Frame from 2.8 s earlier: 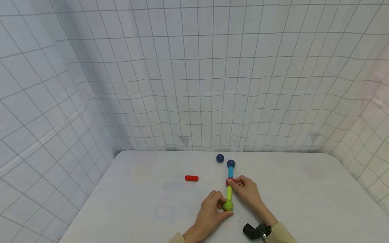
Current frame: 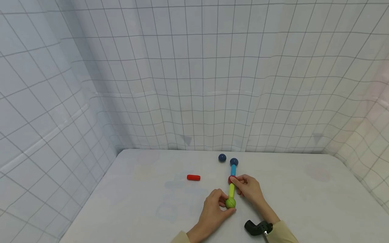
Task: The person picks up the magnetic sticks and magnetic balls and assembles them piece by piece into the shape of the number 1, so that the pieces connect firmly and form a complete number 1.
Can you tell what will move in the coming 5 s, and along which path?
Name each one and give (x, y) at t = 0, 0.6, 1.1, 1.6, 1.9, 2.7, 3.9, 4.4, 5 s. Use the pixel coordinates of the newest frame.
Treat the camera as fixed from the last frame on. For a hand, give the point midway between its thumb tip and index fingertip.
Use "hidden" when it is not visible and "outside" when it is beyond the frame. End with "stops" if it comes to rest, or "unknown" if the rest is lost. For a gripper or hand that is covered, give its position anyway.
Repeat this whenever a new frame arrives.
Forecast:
red magnetic stick: (194, 178) (194, 178) (194, 178) (194, 178) (194, 178) (194, 178) (194, 181) (196, 186) (200, 189)
left hand: (226, 203) (224, 199) (201, 182) (195, 176) (194, 177) (192, 178) (189, 180) (190, 186) (196, 189)

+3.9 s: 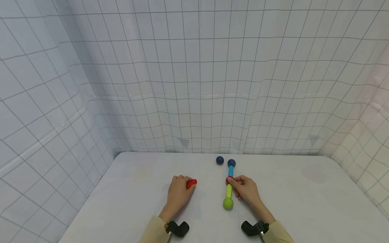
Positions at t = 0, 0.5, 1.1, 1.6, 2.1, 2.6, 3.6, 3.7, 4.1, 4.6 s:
red magnetic stick: (191, 184) (194, 188) (198, 192) (206, 195) (212, 207) (216, 210) (221, 216) (221, 216) (223, 217) (225, 219)
left hand: (187, 183) (188, 188) (194, 192) (201, 196) (208, 206) (212, 209) (217, 214) (217, 214) (218, 216) (220, 216)

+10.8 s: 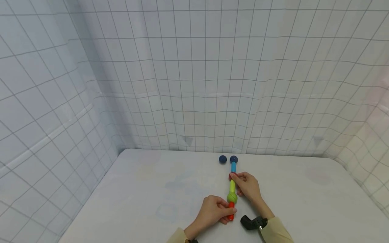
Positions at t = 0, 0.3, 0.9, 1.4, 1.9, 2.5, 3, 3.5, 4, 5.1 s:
left hand: (228, 209) (227, 208) (228, 207) (228, 206) (227, 204) (220, 194) (214, 179) (213, 166) (216, 159) (219, 158)

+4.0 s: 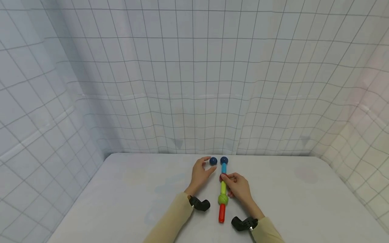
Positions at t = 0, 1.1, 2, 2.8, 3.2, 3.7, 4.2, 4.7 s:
dark blue magnetic ball: (213, 161) (213, 162) (210, 162) (206, 168) (205, 171) (203, 177) (201, 182) (200, 189)
left hand: (207, 162) (210, 160) (206, 161) (202, 167) (200, 170) (198, 176) (198, 181) (197, 188)
right hand: (217, 177) (218, 177) (218, 177) (219, 181) (220, 188) (219, 197) (217, 203) (215, 208)

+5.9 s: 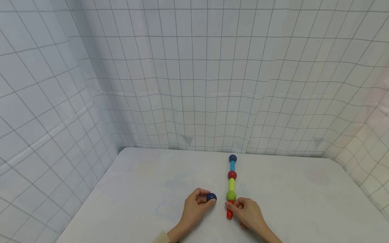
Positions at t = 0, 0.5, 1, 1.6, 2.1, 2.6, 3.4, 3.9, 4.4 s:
dark blue magnetic ball: (211, 198) (214, 204) (218, 209) (218, 212) (220, 214) (222, 218) (224, 220) stops
left hand: (207, 196) (209, 202) (213, 207) (215, 208) (216, 212) (218, 216) (219, 218) (221, 220) (222, 220)

